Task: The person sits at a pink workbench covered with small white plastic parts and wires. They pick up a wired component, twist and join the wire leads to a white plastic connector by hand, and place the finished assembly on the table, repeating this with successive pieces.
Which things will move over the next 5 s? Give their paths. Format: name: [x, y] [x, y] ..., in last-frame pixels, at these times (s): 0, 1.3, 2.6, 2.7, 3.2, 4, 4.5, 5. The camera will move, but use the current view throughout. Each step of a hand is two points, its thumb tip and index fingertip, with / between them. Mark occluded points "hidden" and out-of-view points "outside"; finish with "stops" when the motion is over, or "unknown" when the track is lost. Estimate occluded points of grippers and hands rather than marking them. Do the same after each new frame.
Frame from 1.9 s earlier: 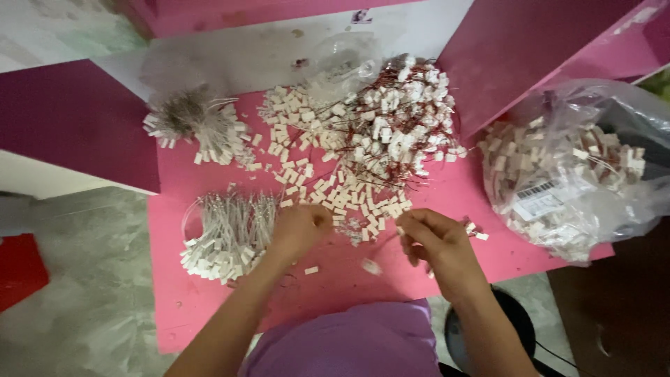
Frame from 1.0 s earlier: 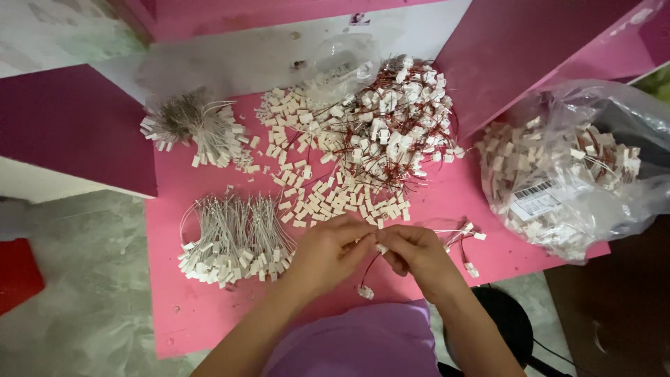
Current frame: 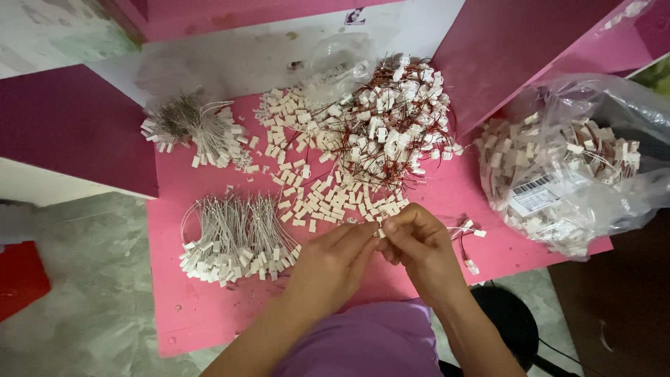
red-wired lead with white connector ends: [380, 235] [375, 279] [363, 287] [365, 286] [375, 282] [385, 295] [368, 304] [406, 272]
white twin wire with white plug: hidden hidden hidden hidden [328, 237] [341, 239] [330, 247] [343, 286]
left hand: [374, 246]/[374, 231] [296, 248]/[293, 241] [278, 253]/[279, 245] [285, 250]/[284, 244] [318, 246]/[321, 237] [339, 247]/[347, 249] [325, 218]/[336, 217] [358, 252]/[364, 254]
right hand: [392, 224]/[390, 230] [374, 234]/[374, 252] [355, 245]/[353, 260] [355, 245]/[352, 259] [349, 248]/[342, 254] [356, 255]/[351, 270] [344, 277]/[336, 282] [380, 226]/[371, 226]

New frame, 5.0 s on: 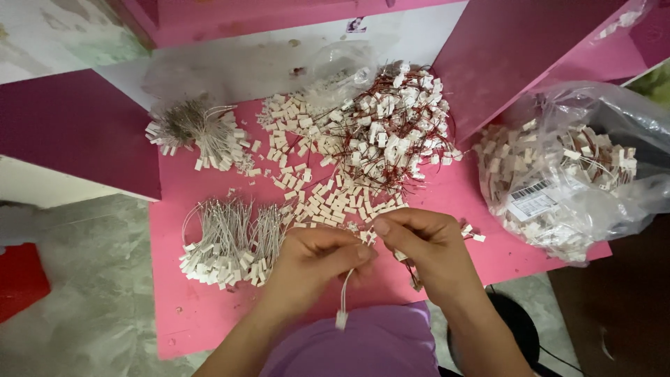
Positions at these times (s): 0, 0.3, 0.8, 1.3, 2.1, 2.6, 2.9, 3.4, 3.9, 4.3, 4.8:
red-wired lead with white connector ends: [409, 270] [405, 271] [374, 261] [371, 248] [370, 244] [369, 240] [372, 238] [372, 240] [370, 243] [377, 235] [377, 239]
white twin wire with white plug: [347, 283] [337, 290] [319, 302] [318, 302] [323, 285] [345, 260] [339, 247] [345, 250] [350, 259] [355, 265] [355, 261]
left hand: [362, 250]/[368, 252] [367, 257]/[374, 264] [365, 264]/[365, 279] [366, 256]/[367, 272] [358, 251]/[360, 261] [367, 252]/[362, 258] [359, 246]/[359, 252] [363, 251]/[362, 247] [363, 247]/[359, 242] [366, 246]/[364, 229] [363, 250]/[366, 236]

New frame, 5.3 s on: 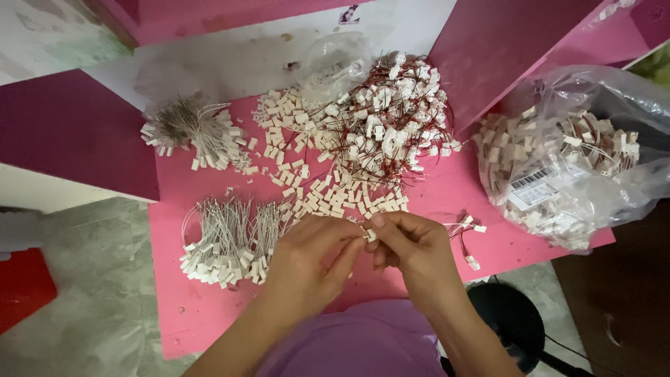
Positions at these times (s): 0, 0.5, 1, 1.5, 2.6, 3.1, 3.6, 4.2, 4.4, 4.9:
red-wired lead with white connector ends: [370, 236] [368, 235] [374, 215] [394, 200] [385, 266] [369, 263] [373, 236] [379, 237] [378, 235] [409, 260]
white twin wire with white plug: [348, 257] [339, 246] [338, 232] [337, 244] [365, 274] [351, 267] [350, 257] [357, 250] [360, 268] [393, 256]
left hand: [356, 247]/[357, 234] [350, 244]/[349, 227] [315, 244]/[320, 232] [301, 258]/[302, 229] [333, 233]/[334, 223] [354, 230]/[353, 229] [363, 238]/[368, 228] [373, 248]/[373, 230] [374, 247]/[373, 230] [374, 264]/[372, 236]
right hand: [378, 220]/[367, 231] [382, 222]/[370, 225] [411, 220]/[398, 213] [419, 234]/[416, 225] [398, 233]/[394, 245] [380, 235]/[373, 240] [383, 227]/[375, 234] [394, 226]/[390, 230] [391, 225]/[386, 230] [433, 230]/[425, 233]

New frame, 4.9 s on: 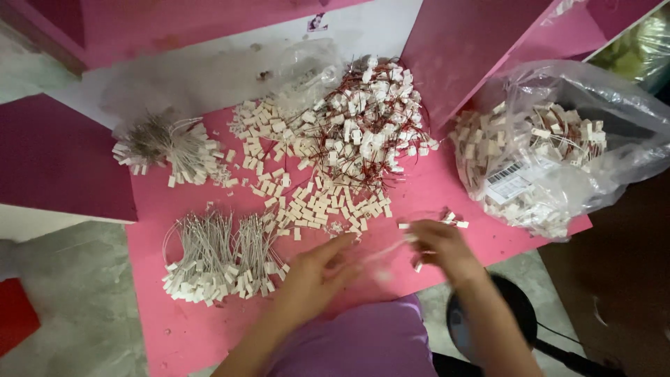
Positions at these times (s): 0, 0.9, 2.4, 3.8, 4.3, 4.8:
second red-wired lead with white connector: hidden hidden [335, 242] [329, 265] [320, 266] [308, 272]
small white plastic connector housing: hidden hidden hidden hidden [354, 222] [341, 236]
left hand: [356, 264]/[353, 236] [312, 245]/[311, 235] [321, 229]/[328, 237] [339, 242]/[349, 243] [330, 256]/[338, 260] [324, 250]/[332, 256]
right hand: [415, 226]/[408, 230] [353, 186]/[354, 183] [361, 224]/[362, 218] [351, 218]/[343, 224] [362, 218]/[343, 207] [356, 237]/[339, 218]

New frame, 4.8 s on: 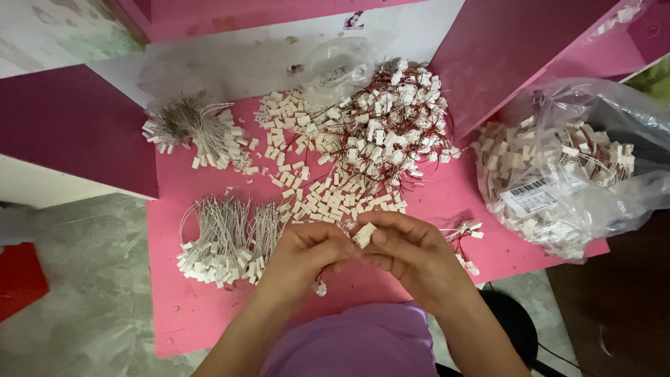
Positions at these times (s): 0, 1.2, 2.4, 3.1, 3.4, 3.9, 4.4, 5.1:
second red-wired lead with white connector: [330, 267] [360, 248] [367, 235] [363, 256] [359, 248] [358, 242] [365, 246] [375, 266]
small white plastic connector housing: [364, 235] [377, 239] [396, 225] [385, 248] [371, 246] [378, 240] [377, 243] [393, 248]
left hand: [347, 247]/[355, 254] [350, 257]/[340, 267] [350, 225]/[355, 230] [348, 237]/[350, 230] [365, 236]/[367, 230] [372, 248]/[375, 233] [372, 254]/[373, 236] [291, 266]/[289, 260]
right hand: [380, 237]/[363, 217] [389, 233]/[368, 221] [401, 224]/[389, 213] [391, 238]/[383, 242] [380, 237]/[369, 241] [393, 234]/[386, 231] [391, 236]/[390, 237] [398, 233]/[391, 242]

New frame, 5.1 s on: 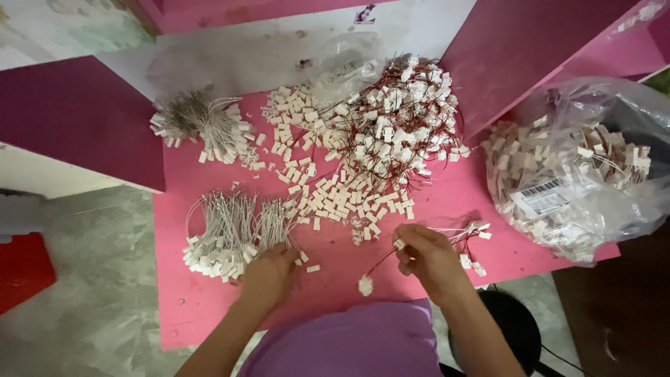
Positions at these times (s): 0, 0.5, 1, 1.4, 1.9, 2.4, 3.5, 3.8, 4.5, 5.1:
second red-wired lead with white connector: [380, 262] [376, 277] [379, 296] [375, 304] [394, 275] [396, 273] [388, 274] [388, 271] [382, 278] [373, 262]
small white plastic connector housing: [399, 244] [387, 254] [378, 263] [370, 279] [397, 248] [402, 247] [399, 246] [401, 244] [395, 249] [395, 240]
second white twin wire with white plug: hidden [264, 202] [344, 210] [335, 219] [340, 269] [340, 271] [326, 274] [326, 271] [320, 278] [323, 286]
left hand: [296, 260]/[294, 254] [290, 218]/[288, 207] [331, 236]/[338, 228] [330, 220]/[337, 219] [347, 221]/[358, 220] [361, 226]/[371, 229] [356, 228]/[368, 240] [355, 232]/[363, 239] [359, 234]/[362, 243] [361, 253]/[359, 266]
right hand: [404, 229]/[396, 238] [382, 232]/[381, 249] [359, 241]/[347, 245] [351, 256]/[340, 260] [375, 234]/[362, 228] [389, 215]/[380, 215] [386, 216]/[377, 218] [389, 214]/[378, 215] [384, 219]/[379, 221] [394, 213]/[386, 221]

